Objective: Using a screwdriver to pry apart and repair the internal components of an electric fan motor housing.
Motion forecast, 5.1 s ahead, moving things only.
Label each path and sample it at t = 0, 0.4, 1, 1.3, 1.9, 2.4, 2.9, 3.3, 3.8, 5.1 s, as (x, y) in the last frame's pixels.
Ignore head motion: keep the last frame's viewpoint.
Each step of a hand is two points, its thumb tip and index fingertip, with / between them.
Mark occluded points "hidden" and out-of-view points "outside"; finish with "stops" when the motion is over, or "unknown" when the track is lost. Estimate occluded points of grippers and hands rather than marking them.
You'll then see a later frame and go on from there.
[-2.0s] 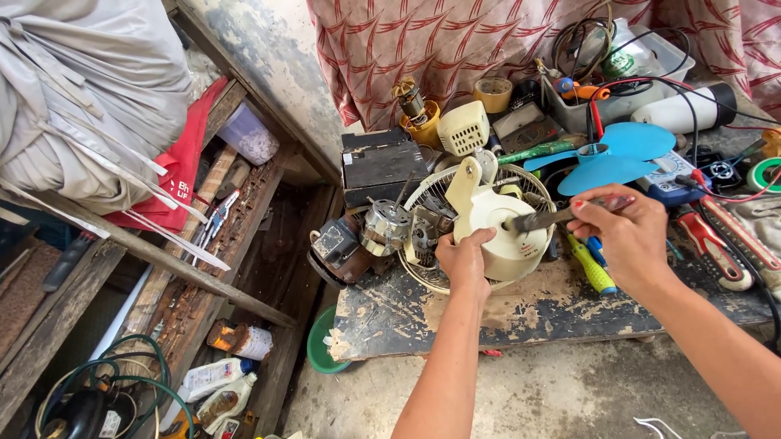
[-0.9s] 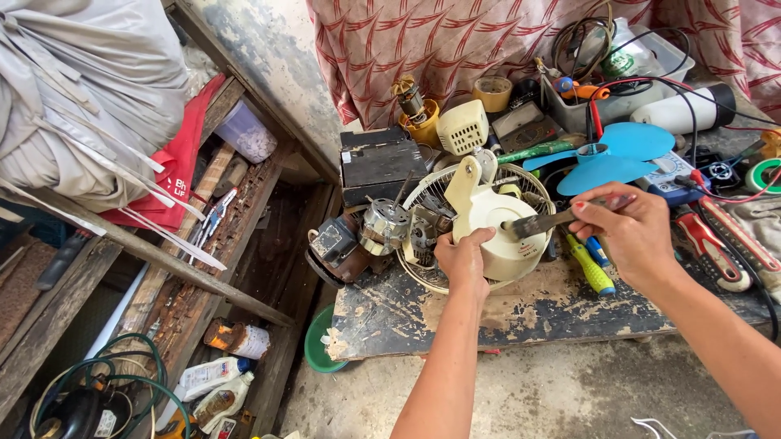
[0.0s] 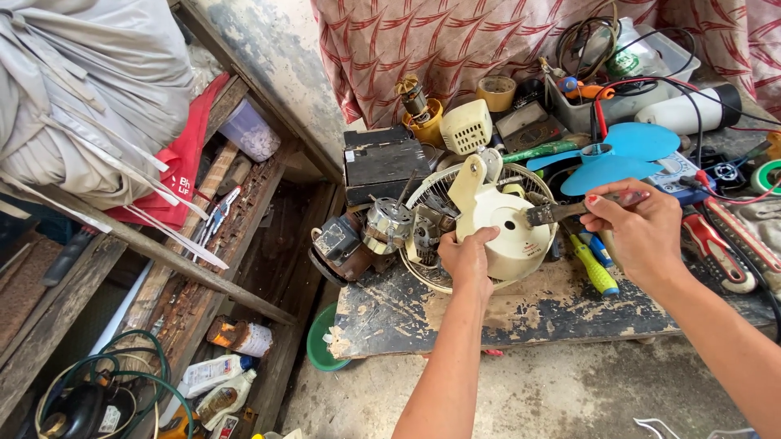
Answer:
small paintbrush with reddish handle: (582, 207) (575, 214) (581, 208) (580, 215) (575, 202) (565, 216) (563, 218) (579, 207) (566, 219) (582, 205)
right hand: (587, 196)/(586, 201) (582, 203)/(582, 206) (588, 197)/(589, 198) (589, 203)/(587, 204) (577, 190)/(574, 195) (572, 202)/(569, 207) (568, 207)/(569, 212) (587, 197)/(587, 198) (577, 209)/(575, 210) (587, 194)/(589, 198)

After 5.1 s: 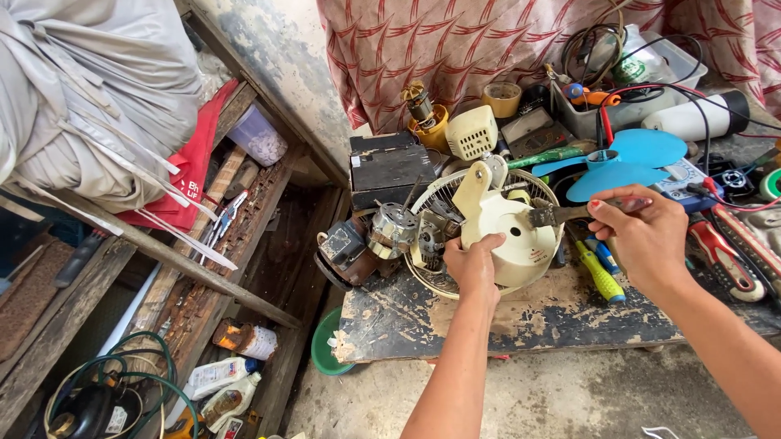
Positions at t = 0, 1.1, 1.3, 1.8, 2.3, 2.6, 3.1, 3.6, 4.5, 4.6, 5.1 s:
small paintbrush with reddish handle: (586, 211) (586, 221) (586, 214) (583, 220) (573, 226) (574, 224) (573, 221) (584, 215) (567, 221) (576, 219) (563, 222)
right hand: (591, 200)/(593, 204) (594, 215)/(594, 212) (593, 203)/(598, 205) (592, 213)/(595, 209) (586, 218)/(586, 217) (587, 216)/(585, 213) (589, 219)/(586, 215) (594, 207)/(596, 207) (580, 216)/(582, 215) (588, 212)/(590, 212) (577, 215)/(578, 215)

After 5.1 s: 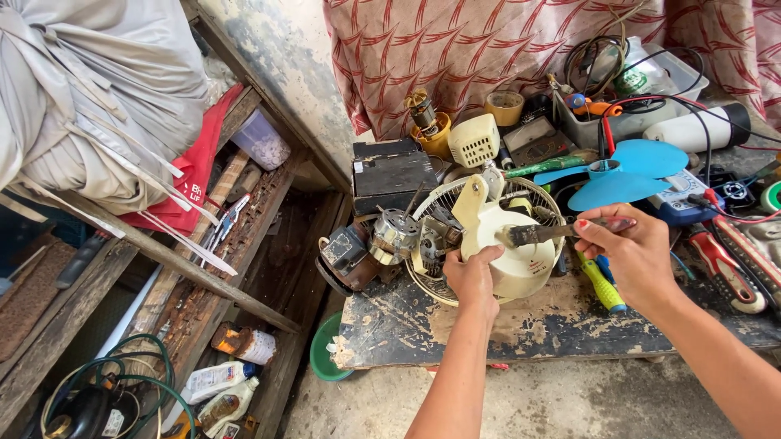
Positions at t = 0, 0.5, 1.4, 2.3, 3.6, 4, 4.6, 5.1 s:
cream plastic fan housing: (508, 243) (508, 243) (503, 250) (501, 259) (499, 254) (493, 249) (500, 233) (515, 223)
small paintbrush with reddish handle: (565, 230) (564, 226) (596, 236) (554, 242) (541, 267) (540, 260) (588, 279) (587, 263)
left hand: (502, 251)/(474, 251) (503, 250)/(475, 249) (495, 259)/(471, 255) (485, 279)/(496, 265) (457, 236)/(504, 239) (484, 229)/(505, 238) (505, 197)/(508, 221) (534, 207)/(512, 221)
right hand: (579, 224)/(580, 224) (575, 221)/(577, 221) (605, 225)/(608, 224) (532, 239)/(526, 237) (507, 288)/(514, 234) (501, 274)/(528, 233) (511, 222)/(527, 221) (518, 219)/(536, 229)

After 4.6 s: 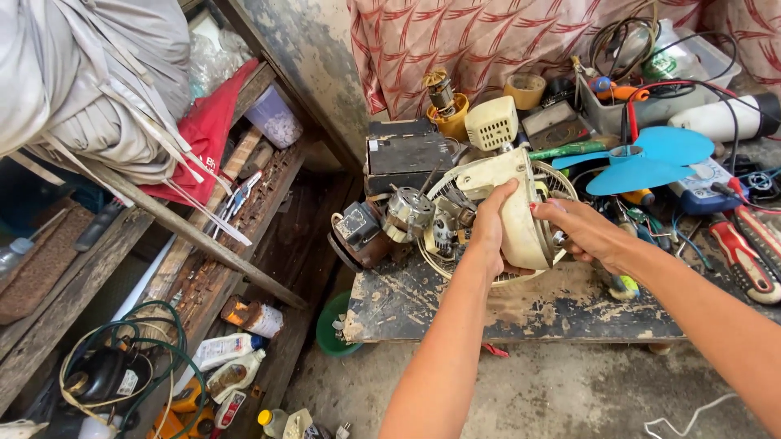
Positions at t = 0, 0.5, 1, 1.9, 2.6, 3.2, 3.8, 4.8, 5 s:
cream plastic fan housing: (517, 212) (534, 204) (528, 202) (535, 211) (539, 217) (539, 226) (541, 217) (526, 234) (529, 232)
small paintbrush with reddish handle: (604, 262) (605, 245) (599, 251) (618, 250) (614, 252) (612, 258) (612, 251) (597, 238) (605, 246)
left hand: (527, 173)/(526, 201) (555, 186)/(529, 203) (535, 172)/(535, 197) (522, 209)/(515, 211) (525, 188)/(504, 215) (556, 185)/(492, 208) (546, 216)/(528, 219) (515, 169)/(481, 204) (502, 171)/(480, 201)
right hand: (529, 201)/(545, 203) (538, 199)/(553, 210) (534, 197)/(544, 204) (553, 203)/(600, 200) (558, 193)/(574, 218) (550, 210)/(582, 236) (564, 198)/(582, 220) (534, 235)/(558, 208) (538, 232)/(553, 206)

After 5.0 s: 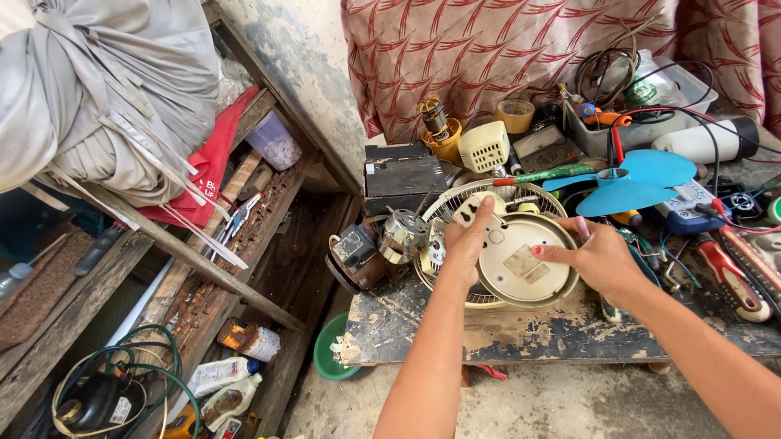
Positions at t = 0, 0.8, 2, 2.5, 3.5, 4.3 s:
cream plastic fan housing: (521, 255) (514, 254) (490, 241) (500, 248) (505, 247) (496, 237)
small paintbrush with reddish handle: (594, 268) (557, 228) (557, 243) (541, 255) (533, 240) (559, 258)
left hand: (492, 196)/(473, 224) (487, 205)/(436, 241) (451, 198)/(424, 241) (467, 203)/(439, 239) (474, 210)/(444, 245) (447, 211)/(439, 247)
right hand: (529, 255)/(543, 229) (564, 209)/(557, 222) (557, 228)/(560, 248) (529, 243)/(534, 261) (520, 240)/(520, 238) (556, 243)/(552, 254)

